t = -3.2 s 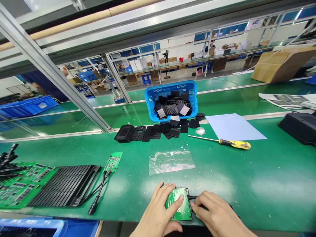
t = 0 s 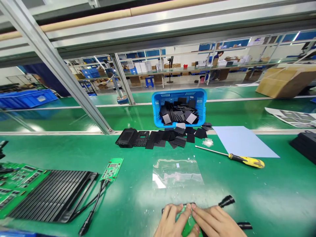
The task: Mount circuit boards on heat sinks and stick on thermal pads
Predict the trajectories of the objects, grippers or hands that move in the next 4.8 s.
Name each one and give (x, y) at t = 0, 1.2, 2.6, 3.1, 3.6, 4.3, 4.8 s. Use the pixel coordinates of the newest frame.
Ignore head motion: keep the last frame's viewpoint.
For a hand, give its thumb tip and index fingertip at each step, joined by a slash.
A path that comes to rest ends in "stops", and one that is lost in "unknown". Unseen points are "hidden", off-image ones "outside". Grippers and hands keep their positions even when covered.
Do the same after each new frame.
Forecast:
green circuit board with two cables: (187, 221) (181, 215) (176, 216) (183, 225) (187, 213) (166, 156) (158, 186)
black heat sink housing: (185, 223) (182, 217) (177, 219) (183, 227) (187, 214) (166, 157) (159, 187)
yellow-handled screwdriver: (236, 158) (238, 160) outside outside (246, 172) stops
right hand: (203, 236)/(193, 214) (239, 160)/(234, 160) outside (204, 229)/outside (235, 166)/(230, 167) (175, 159)/(171, 160) (177, 164)/(177, 169)

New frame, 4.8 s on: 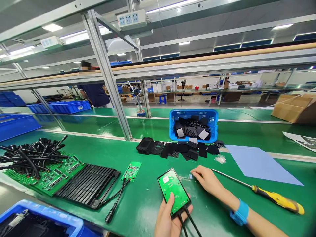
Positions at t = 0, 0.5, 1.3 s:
green circuit board with two cables: (173, 191) (182, 200) (183, 201)
black heat sink housing: (174, 192) (183, 201) (183, 202)
small square thermal pad: (191, 176) (192, 177) (189, 194)
left hand: (175, 193)/(176, 187) (190, 214)/(178, 194) (191, 214)/(182, 196)
right hand: (191, 174)/(191, 180) (194, 174)/(194, 177) (191, 183)/(193, 187)

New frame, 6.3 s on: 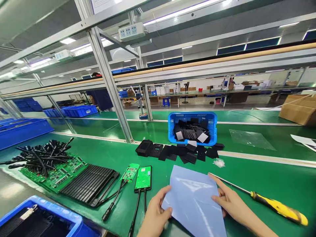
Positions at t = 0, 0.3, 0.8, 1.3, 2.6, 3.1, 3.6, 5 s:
green circuit board with two cables: (143, 178) (143, 178) (143, 178) (143, 178) (143, 178) (143, 178) (143, 178) (163, 182)
black heat sink housing: (143, 180) (143, 180) (143, 180) (143, 180) (143, 180) (143, 180) (143, 180) (166, 183)
large light blue thermal pad sheet: (195, 200) (188, 201) (181, 198) (184, 199) (187, 200) (182, 188) (186, 190) (188, 188)
left hand: (172, 210)/(171, 187) (160, 187)/(165, 171) (166, 168)/(165, 164) (167, 165)/(167, 161) unknown
right hand: (210, 193)/(209, 176) (211, 215)/(202, 208) (209, 229)/(206, 223) (209, 234)/(209, 230) (168, 195)/(167, 178) (180, 167)/(174, 164) (199, 164)/(198, 168) (200, 163)/(196, 166)

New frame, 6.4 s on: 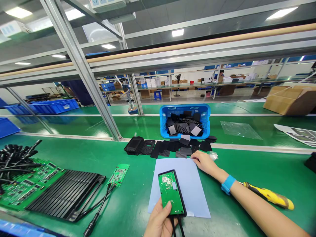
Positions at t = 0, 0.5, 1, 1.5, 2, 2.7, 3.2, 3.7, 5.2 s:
green circuit board with two cables: (171, 192) (171, 192) (171, 192) (171, 191) (168, 189) (156, 190) (176, 191) (181, 196) (180, 196)
black heat sink housing: (172, 193) (172, 193) (172, 193) (172, 192) (169, 189) (157, 191) (177, 193) (181, 197) (180, 198)
large light blue thermal pad sheet: (179, 186) (179, 186) (179, 186) (181, 182) (183, 185) (170, 192) stops
small square thermal pad: (174, 186) (174, 186) (175, 185) (175, 184) (174, 182) (162, 182) (182, 184) (187, 188) (187, 190)
rectangular thermal pad strip: hidden hidden hidden (195, 156) (194, 158) (197, 153) (199, 193) (189, 206) (188, 205)
left hand: (172, 201)/(170, 185) (172, 200)/(172, 188) (172, 201)/(171, 187) (173, 199)/(173, 191) (168, 197)/(168, 187) (157, 196)/(157, 185) (179, 199)/(175, 183) (184, 206)/(178, 189) (189, 211)/(181, 191)
right hand: (195, 159)/(191, 160) (189, 158)/(192, 160) (192, 159)/(193, 160) (193, 153)/(195, 155) (194, 158)/(195, 160) (198, 151)/(201, 154) (198, 186)/(194, 190) (189, 199)/(188, 201) (192, 200)/(188, 193)

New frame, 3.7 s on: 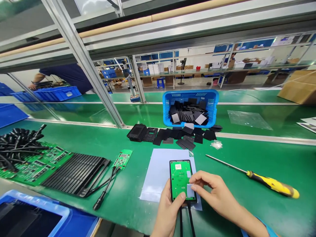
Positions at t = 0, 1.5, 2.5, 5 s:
green circuit board with two cables: (182, 180) (182, 181) (149, 177) (136, 183)
black heat sink housing: (183, 182) (182, 182) (152, 178) (138, 183)
small square thermal pad: (189, 174) (189, 175) (153, 169) (138, 176)
rectangular thermal pad strip: (191, 190) (189, 190) (153, 184) (140, 190)
left hand: (185, 190)/(180, 174) (190, 195)/(182, 176) (154, 187)/(151, 179) (139, 194)/(137, 184)
right hand: (191, 184)/(190, 185) (194, 185)/(190, 178) (187, 190)/(182, 173) (175, 179)/(171, 158)

